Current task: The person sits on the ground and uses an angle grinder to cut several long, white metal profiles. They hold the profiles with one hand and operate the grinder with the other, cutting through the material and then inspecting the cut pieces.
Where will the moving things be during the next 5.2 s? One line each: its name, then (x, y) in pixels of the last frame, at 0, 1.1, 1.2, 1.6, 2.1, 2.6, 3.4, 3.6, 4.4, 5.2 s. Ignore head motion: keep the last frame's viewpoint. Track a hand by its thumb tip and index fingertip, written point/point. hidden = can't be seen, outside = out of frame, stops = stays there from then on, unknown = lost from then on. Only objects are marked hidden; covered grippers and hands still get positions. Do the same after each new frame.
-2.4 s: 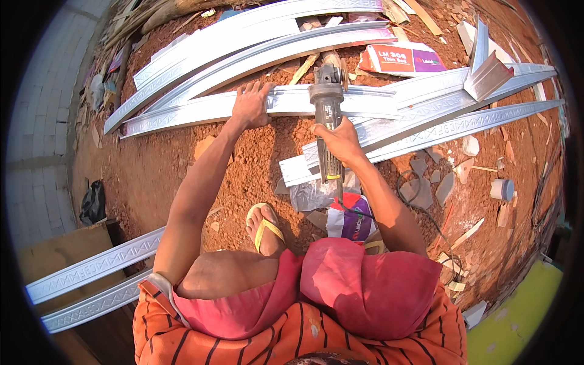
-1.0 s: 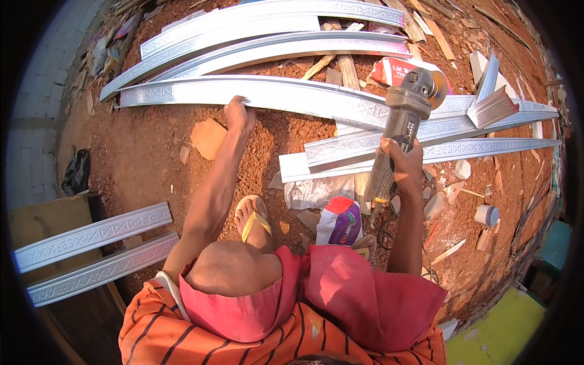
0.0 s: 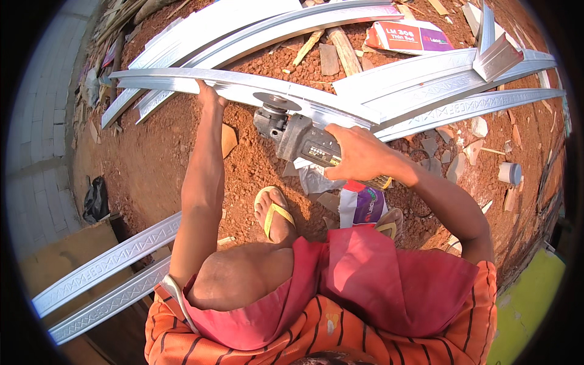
grey angle grinder: (319, 146) (326, 137) (326, 136) (326, 137) (323, 145) stops
right hand: (332, 172)/(331, 134) (341, 162)/(337, 124) (342, 163)/(337, 125) (341, 163)/(337, 132) (340, 172)/(334, 139) (339, 171)/(333, 142) stops

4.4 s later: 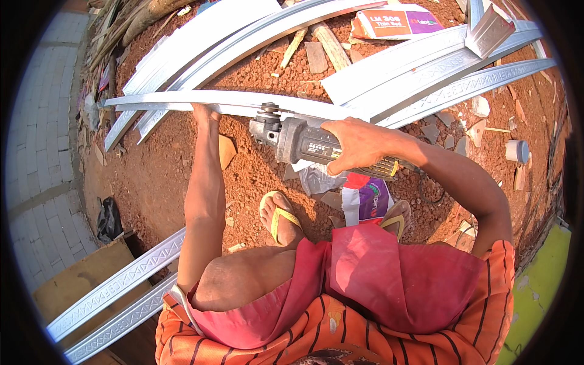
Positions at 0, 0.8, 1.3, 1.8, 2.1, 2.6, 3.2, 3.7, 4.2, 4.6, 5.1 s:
grey angle grinder: (315, 143) (315, 144) (315, 144) (315, 145) (315, 144) (315, 144) (312, 149) (311, 143) (311, 121) (304, 125) (310, 117)
embossed silver metal channel profile: (237, 103) (237, 103) (237, 103) (237, 103) (236, 103) (236, 103) (236, 101) (237, 97) (251, 88) stops
left hand: (189, 93)/(199, 91) (188, 93)/(198, 91) (189, 92)/(198, 90) (186, 93)/(197, 89) (186, 92)/(196, 88) (186, 93)/(195, 88) (184, 91)/(196, 88) (186, 88)/(197, 85) (211, 85)/(214, 81) stops
right hand: (334, 170)/(330, 145) (335, 171)/(329, 144) (334, 170)/(327, 143) (334, 171)/(328, 144) (334, 170)/(326, 143) (335, 171)/(329, 144) (329, 173)/(323, 138) (320, 171)/(322, 137) (304, 146)/(322, 118) (297, 147)/(317, 120) (301, 137)/(315, 118)

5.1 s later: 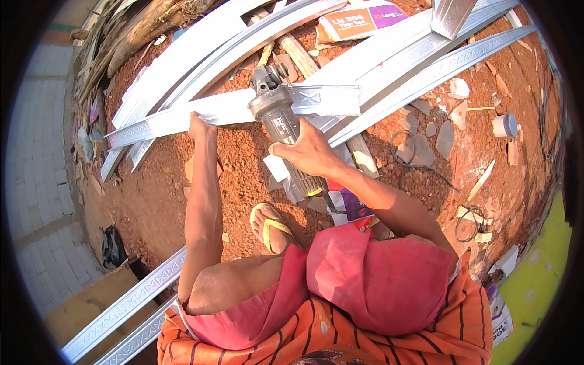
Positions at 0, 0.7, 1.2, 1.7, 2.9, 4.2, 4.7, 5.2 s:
grey angle grinder: (283, 128) (283, 136) (295, 121) (372, 110) (469, 151) (458, 156) stops
embossed silver metal channel profile: (231, 108) (230, 104) (231, 105) (231, 105) (235, 107) (194, 105) stops
left hand: (192, 110)/(196, 106) (196, 108)/(197, 106) (200, 127)/(194, 130) (340, 190)/(329, 163) (181, 113)/(193, 100) (167, 110)/(167, 97) stops
right hand: (276, 148)/(289, 128) (277, 155)/(295, 137) (287, 143)/(301, 125) (334, 123)/(338, 112) (459, 152)/(472, 147) (305, 105)/(314, 97) (310, 100)/(320, 93) (313, 107)/(314, 102)

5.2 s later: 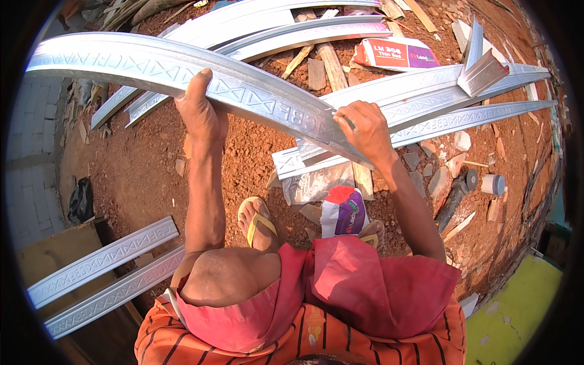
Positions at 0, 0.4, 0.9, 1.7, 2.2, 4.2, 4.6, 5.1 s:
embossed silver metal channel profile: (224, 80) (224, 82) (216, 97) (269, 113) (265, 124) (276, 118) (273, 117) (272, 122)
left hand: (205, 71)/(204, 59) (205, 73)/(205, 59) (180, 81)/(191, 64) (225, 96)/(231, 90) (174, 95)/(177, 95) (281, 149)/(289, 98) (289, 147)/(297, 100) (311, 161)/(324, 109)
right hand: (338, 119)/(341, 115) (349, 109)/(354, 110) (438, 117)/(421, 111) (430, 161)/(404, 130) (417, 149)/(385, 142) (419, 157)/(422, 139) (344, 158)/(366, 121) (353, 136)/(362, 128)

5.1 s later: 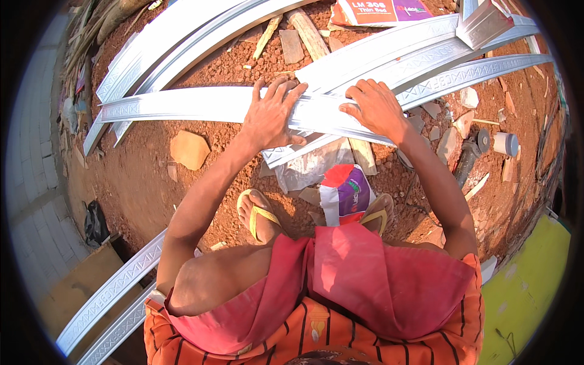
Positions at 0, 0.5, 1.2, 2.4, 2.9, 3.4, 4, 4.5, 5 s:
grey angle grinder: (466, 161) (466, 161) (466, 161) (464, 162) (467, 159) (468, 145) (359, 72) (344, 70) (309, 75)
embossed silver metal channel profile: (255, 106) (263, 105) (268, 107) (265, 88) (279, 63) (258, 56) (282, 50) (275, 46) (257, 63)
left hand: (301, 142)/(305, 84) (304, 141)/(307, 92) (301, 142)/(303, 94) (255, 107)/(260, 64) (285, 81)/(284, 43) (279, 63)/(269, 33) (330, 136)/(335, 137) (262, 77)/(260, 23) (254, 83)/(247, 45)
right hand: (344, 108)/(352, 97) (339, 108)/(353, 99) (336, 106)/(349, 99) (452, 163)/(468, 166) (454, 166)/(463, 169) (450, 156)/(449, 132) (335, 99)/(352, 70) (323, 93)/(332, 79) (292, 94)/(298, 90)

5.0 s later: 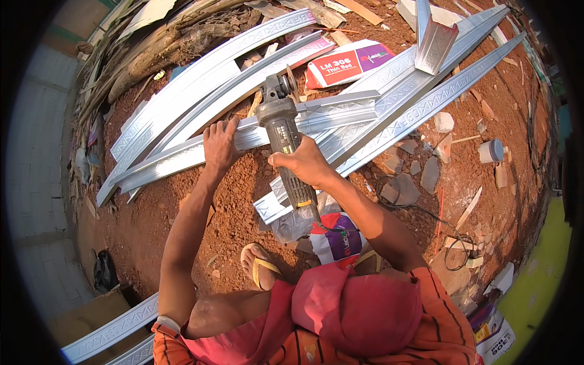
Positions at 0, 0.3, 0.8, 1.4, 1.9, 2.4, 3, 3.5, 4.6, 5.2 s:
grey angle grinder: (286, 141) (290, 149) (296, 152) (297, 153) (296, 151) (298, 152) (299, 153) (354, 135) (455, 180) (454, 182)
embossed silver metal channel profile: (245, 135) (243, 137) (244, 136) (244, 137) (246, 137) (246, 135) (247, 136) (263, 125) (242, 129) (259, 137)
left hand: (246, 150)/(237, 118) (245, 148)/(235, 120) (244, 149)/(236, 120) (244, 147)/(235, 119) (246, 148)/(235, 120) (240, 148)/(233, 120) (241, 150)/(234, 119) (303, 201)/(301, 168) (230, 150)/(216, 119) (256, 160)/(252, 120)
right hand: (273, 159)/(279, 154) (281, 167)/(286, 160) (287, 170)/(293, 163) (289, 170)/(294, 164) (287, 168)/(291, 168) (286, 169)/(293, 173) (288, 169)/(292, 172) (330, 146)/(335, 140) (444, 185)/(456, 187) (445, 168)/(437, 158)

